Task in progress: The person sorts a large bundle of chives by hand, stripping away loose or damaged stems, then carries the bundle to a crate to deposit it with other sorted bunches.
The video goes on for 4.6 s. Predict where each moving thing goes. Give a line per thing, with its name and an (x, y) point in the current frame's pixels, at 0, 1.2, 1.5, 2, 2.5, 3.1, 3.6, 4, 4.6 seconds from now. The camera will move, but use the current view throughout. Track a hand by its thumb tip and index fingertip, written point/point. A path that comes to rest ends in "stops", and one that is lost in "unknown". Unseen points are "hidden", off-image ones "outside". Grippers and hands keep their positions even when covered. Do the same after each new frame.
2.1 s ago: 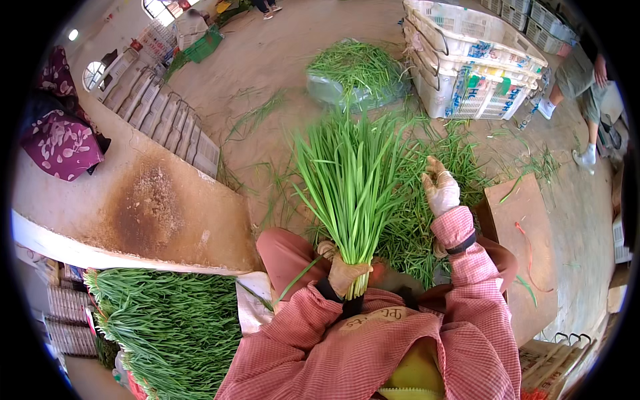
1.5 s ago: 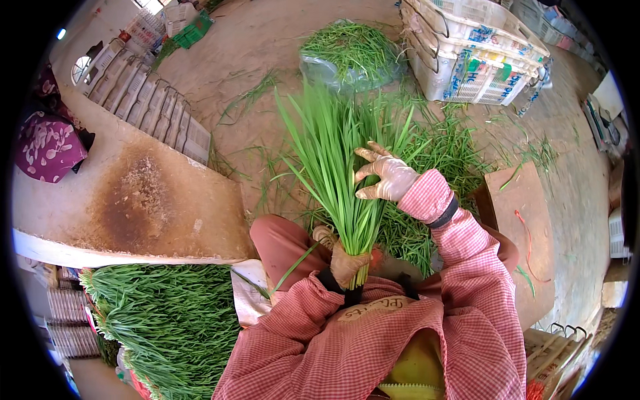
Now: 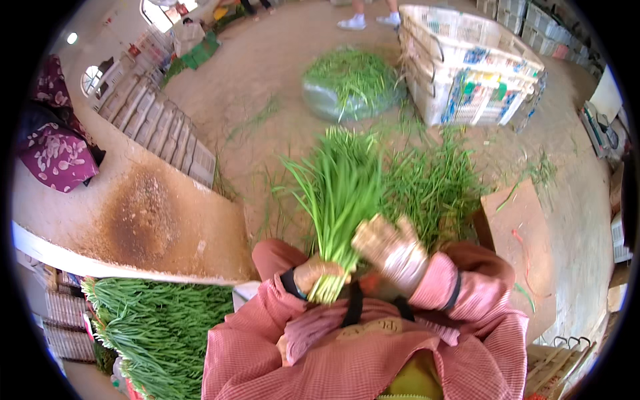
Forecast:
bunch of green chives: (338, 205) (193, 212) (243, 189) (304, 258) (301, 258) (263, 177) (299, 183) (303, 189) (321, 183)
left hand: (342, 270)/(353, 266) (181, 221)/(187, 200) (288, 251)/(290, 225) (294, 321)/(298, 297) (265, 302)/(271, 286) (221, 154)/(257, 138) (242, 172)/(262, 144) (247, 173)/(254, 150) (264, 159)/(298, 137)
right hand: (375, 259)/(358, 236) (206, 226)/(202, 186) (232, 218)/(248, 185) (394, 155)/(383, 162) (414, 180)/(409, 168) (385, 249)/(381, 250) (391, 205)/(387, 197) (401, 194)/(400, 182) (394, 200)/(383, 194)

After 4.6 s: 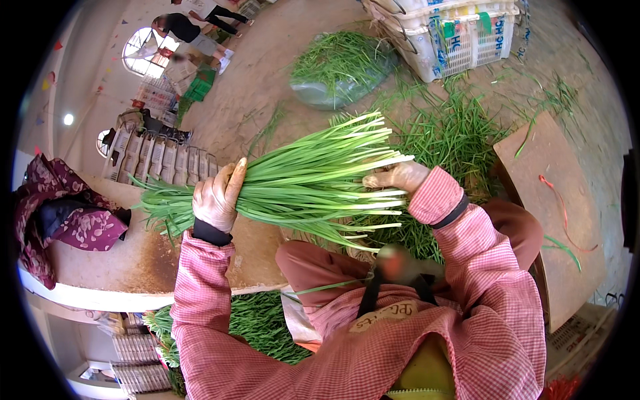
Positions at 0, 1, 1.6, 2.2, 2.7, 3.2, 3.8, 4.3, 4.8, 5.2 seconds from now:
bunch of green chives: (285, 188) (289, 186) (295, 195) (310, 196) (317, 201) (328, 211) (335, 222) (301, 207) (317, 216) (366, 266)
left hand: (231, 184)/(244, 158) (246, 238)/(258, 223) (279, 242)/(285, 230) (294, 249)/(296, 232) (298, 251)/(302, 237) (306, 263)/(310, 246) (307, 268)/(317, 256) (274, 261)/(283, 251) (292, 281)/(300, 267) (359, 319)/(319, 279)
right hand: (365, 181)/(359, 176) (442, 234)/(440, 230) (424, 151)/(415, 139) (355, 161)/(346, 137) (337, 171)/(340, 144) (345, 172)/(345, 152) (373, 184)/(369, 170) (444, 129)/(437, 127) (348, 209)/(325, 215) (370, 215)/(347, 220)

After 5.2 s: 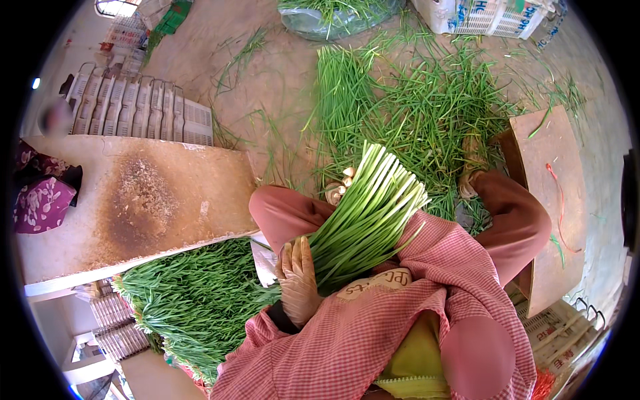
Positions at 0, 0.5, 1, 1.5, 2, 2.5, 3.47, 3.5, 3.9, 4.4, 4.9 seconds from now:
bunch of green chives: (358, 225) (372, 224) (333, 215) (349, 216) (361, 221) (380, 202) (534, 241) (538, 240) (559, 223) stops
left hand: (348, 286)/(303, 239) (359, 255)/(337, 222) (327, 265)/(337, 234) (321, 268)/(367, 247) (343, 258)/(384, 238) (378, 238)/(393, 213) (496, 148)/(495, 123) (469, 127)/(469, 109) (328, 87)/(323, 82) (321, 78)/(310, 77) (348, 74)/(336, 72)
right hand: (370, 166)/(340, 169) (429, 127)/(421, 127) (466, 112)/(470, 107) (388, 184)/(354, 181) (383, 163)/(365, 150) (379, 237)/(391, 186) (547, 214)/(569, 216) (557, 204)/(575, 205) (408, 62)/(411, 63) (373, 55)/(381, 59) (335, 60)/(348, 54)

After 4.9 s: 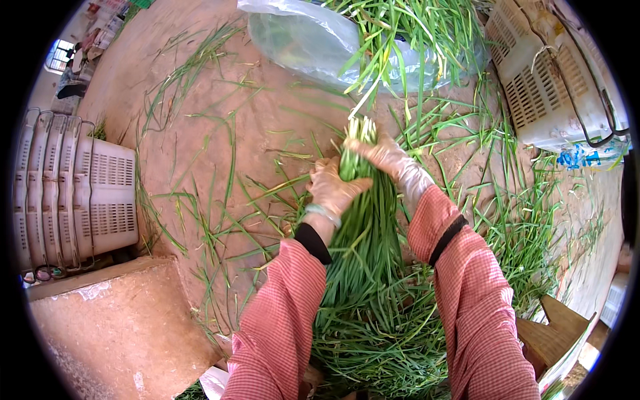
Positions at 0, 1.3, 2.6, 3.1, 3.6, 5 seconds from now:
bunch of green chives: (362, 215) hidden hidden outside outside outside

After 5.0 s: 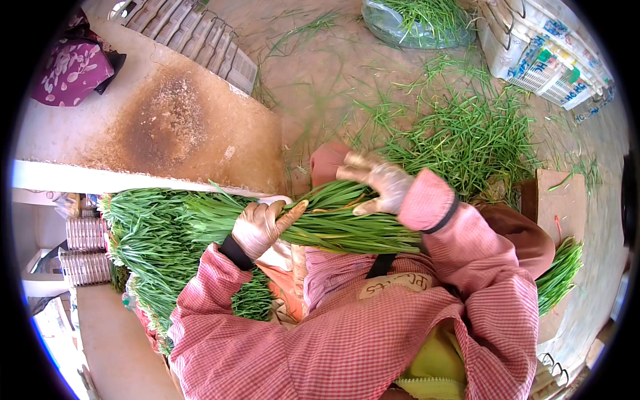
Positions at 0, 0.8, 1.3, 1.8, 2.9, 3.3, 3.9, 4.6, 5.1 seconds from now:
bunch of green chives: (325, 220) (317, 220) (322, 216) (319, 218) (326, 222) (329, 222) (330, 228) (328, 225) (335, 176)
left hand: (274, 221)/(301, 200) (275, 230)/(288, 195) (279, 238)/(295, 218) (277, 259)/(292, 238) (314, 295)/(321, 278) (316, 297)/(324, 279) (310, 301)/(321, 284) (307, 301)/(320, 283) (290, 250)/(309, 230)
right hand: (365, 200)/(360, 164) (395, 190)/(392, 166) (479, 148)/(476, 151) (432, 154)/(425, 158) (400, 161)/(395, 163) (411, 194)/(404, 199) (390, 188)/(392, 176) (464, 146)/(458, 146) (398, 165)/(385, 155)

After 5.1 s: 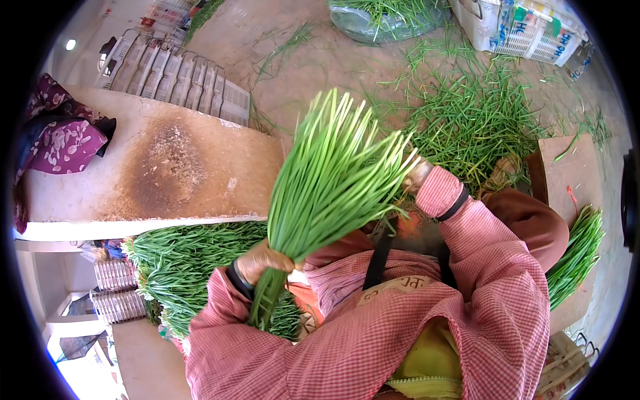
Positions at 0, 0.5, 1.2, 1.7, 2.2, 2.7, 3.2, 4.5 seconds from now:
bunch of green chives: (318, 195) (313, 109) (374, 223) (372, 225) (368, 228) (370, 228) (380, 228) (384, 232)
left hand: (286, 272)/(303, 250) (263, 177)/(276, 154) (328, 289)/(307, 222) (366, 270)/(373, 240) (370, 267)/(369, 246) (373, 265)/(369, 243) (378, 264)/(374, 244) (372, 275)/(380, 250)
right hand: (378, 171)/(366, 163) (452, 182)/(463, 171) (369, 170)/(339, 171) (438, 157)/(436, 152) (401, 193)/(392, 174) (378, 205)/(386, 205) (411, 143)/(432, 79) (376, 145)/(377, 154)

